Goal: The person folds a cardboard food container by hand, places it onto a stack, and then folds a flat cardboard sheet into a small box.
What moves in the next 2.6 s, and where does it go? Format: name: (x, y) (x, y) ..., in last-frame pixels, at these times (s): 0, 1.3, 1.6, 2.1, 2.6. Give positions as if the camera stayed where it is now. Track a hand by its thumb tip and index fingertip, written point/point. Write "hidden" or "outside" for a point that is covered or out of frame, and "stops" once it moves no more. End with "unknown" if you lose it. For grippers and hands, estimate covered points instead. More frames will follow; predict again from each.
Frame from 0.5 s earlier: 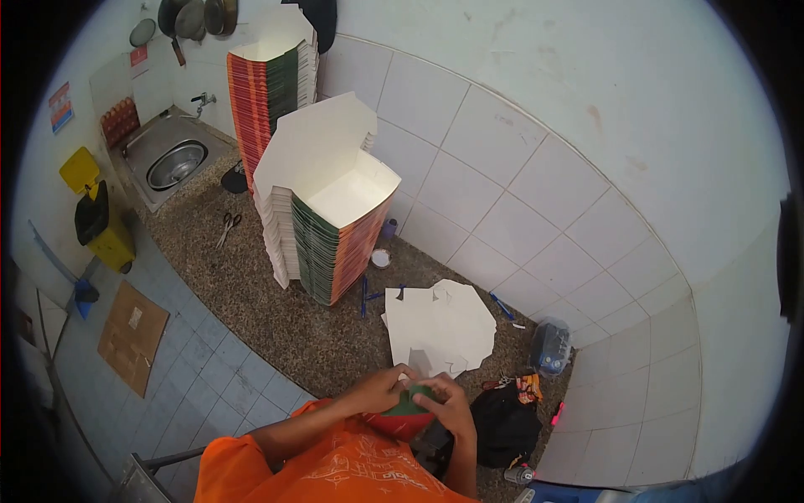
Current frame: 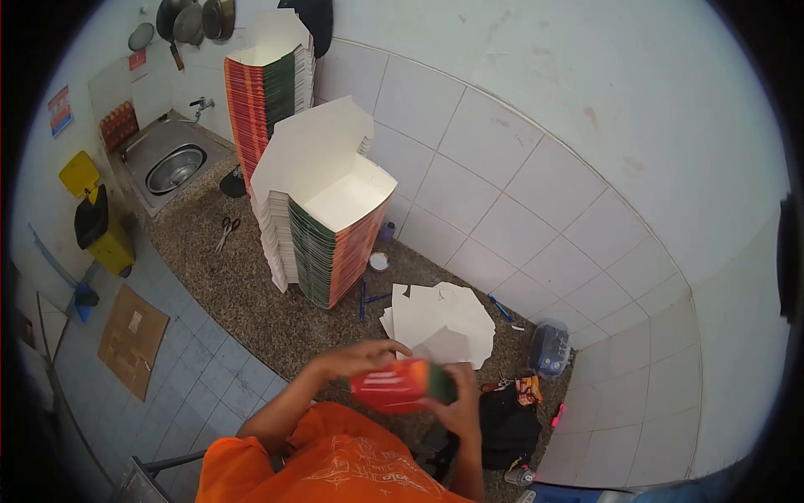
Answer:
red and green cardboard food container: (401, 385) (401, 405) (409, 375) (395, 355) (430, 379)
left hand: (393, 364)/(407, 351) (407, 395)/(410, 402) (410, 369)/(415, 371) (409, 331)/(418, 346) (404, 328)/(414, 328)
right hand: (423, 397)/(443, 367) (421, 390)/(419, 377) (421, 389)/(426, 383) (418, 369)/(424, 355) (452, 367)/(468, 358)

